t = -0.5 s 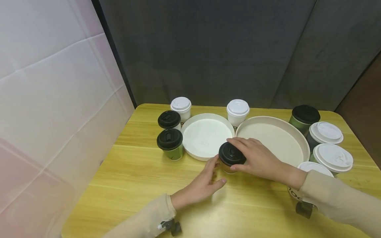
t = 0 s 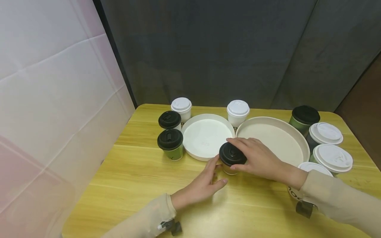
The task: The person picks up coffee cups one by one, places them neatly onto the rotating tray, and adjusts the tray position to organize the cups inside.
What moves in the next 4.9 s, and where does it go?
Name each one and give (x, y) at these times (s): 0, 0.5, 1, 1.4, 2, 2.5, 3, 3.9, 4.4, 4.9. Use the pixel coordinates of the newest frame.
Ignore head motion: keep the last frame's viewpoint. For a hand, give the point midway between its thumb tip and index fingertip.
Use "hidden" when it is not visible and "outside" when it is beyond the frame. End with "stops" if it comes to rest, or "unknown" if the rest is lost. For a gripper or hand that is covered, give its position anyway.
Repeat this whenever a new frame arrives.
brown paper cup with black lid: (232, 157) (233, 153) (228, 146) (219, 140) (208, 139) (205, 141) (204, 142) (202, 142) (201, 142) (199, 143)
left hand: (216, 164) (217, 159) (212, 152) (204, 146) (195, 145) (192, 147) (193, 149) (193, 149) (191, 149) (189, 149)
right hand: (221, 153) (221, 149) (216, 142) (207, 136) (198, 134) (195, 137) (194, 139) stops

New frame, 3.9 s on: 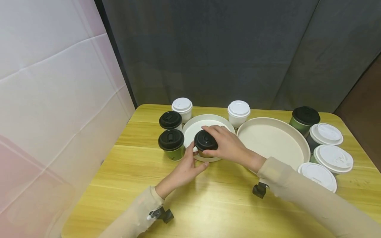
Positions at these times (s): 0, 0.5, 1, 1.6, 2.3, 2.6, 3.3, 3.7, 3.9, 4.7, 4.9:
left hand: (194, 150) (192, 150) (191, 150) (190, 156) (210, 177) (221, 176) (223, 171) (219, 172) (217, 173) (206, 174) (203, 173)
right hand: (194, 140) (194, 139) (193, 139) (196, 135) (222, 145) (226, 148) (228, 151) (225, 154) (223, 155) (217, 157) (216, 157)

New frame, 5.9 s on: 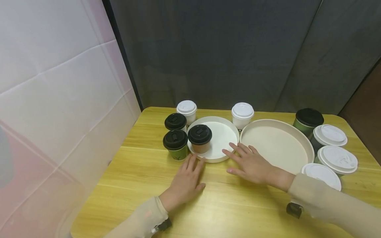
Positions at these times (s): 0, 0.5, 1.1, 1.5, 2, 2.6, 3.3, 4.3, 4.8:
left hand: (196, 170) (194, 168) (192, 166) (191, 165) (203, 171) (201, 170) (196, 168) (174, 137) (172, 137)

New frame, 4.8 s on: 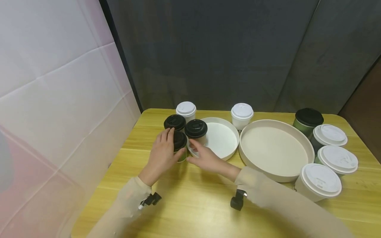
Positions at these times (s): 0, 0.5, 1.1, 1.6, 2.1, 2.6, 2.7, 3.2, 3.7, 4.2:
green paper cup with black lid: (178, 145) (178, 145) (178, 145) (179, 144) (184, 141) (194, 140) (197, 140) (205, 139) (211, 138) (213, 140)
left hand: (171, 138) (170, 138) (171, 138) (172, 136) (179, 134) (188, 131) (191, 131) (199, 130) (206, 129) (209, 132)
right hand: (181, 147) (178, 149) (177, 149) (179, 147) (187, 148) (195, 148) (197, 148) (206, 146) (211, 146) (214, 148)

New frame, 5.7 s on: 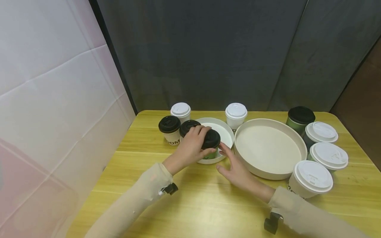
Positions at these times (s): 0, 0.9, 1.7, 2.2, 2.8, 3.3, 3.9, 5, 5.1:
green paper cup with black lid: (210, 143) (208, 144) (187, 135) stops
left hand: (205, 138) (202, 136) (201, 163) (210, 174) (218, 172) (217, 172) (211, 173) (190, 167) (189, 167)
right hand: (210, 153) (214, 150) (223, 150) (223, 157) (224, 157) (222, 157) (219, 158) (211, 164) (210, 165)

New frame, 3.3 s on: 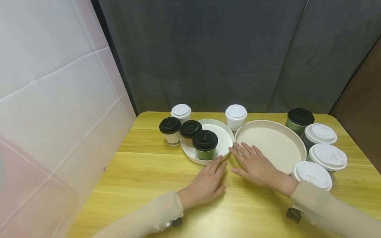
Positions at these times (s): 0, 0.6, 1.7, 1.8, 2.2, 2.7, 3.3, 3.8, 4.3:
left hand: (217, 173) (211, 174) (190, 168) (189, 168) (183, 164) (180, 161) (178, 158) (176, 157) (164, 137)
right hand: (222, 158) (219, 159) (212, 164) (210, 165) (207, 168) (203, 170) unknown

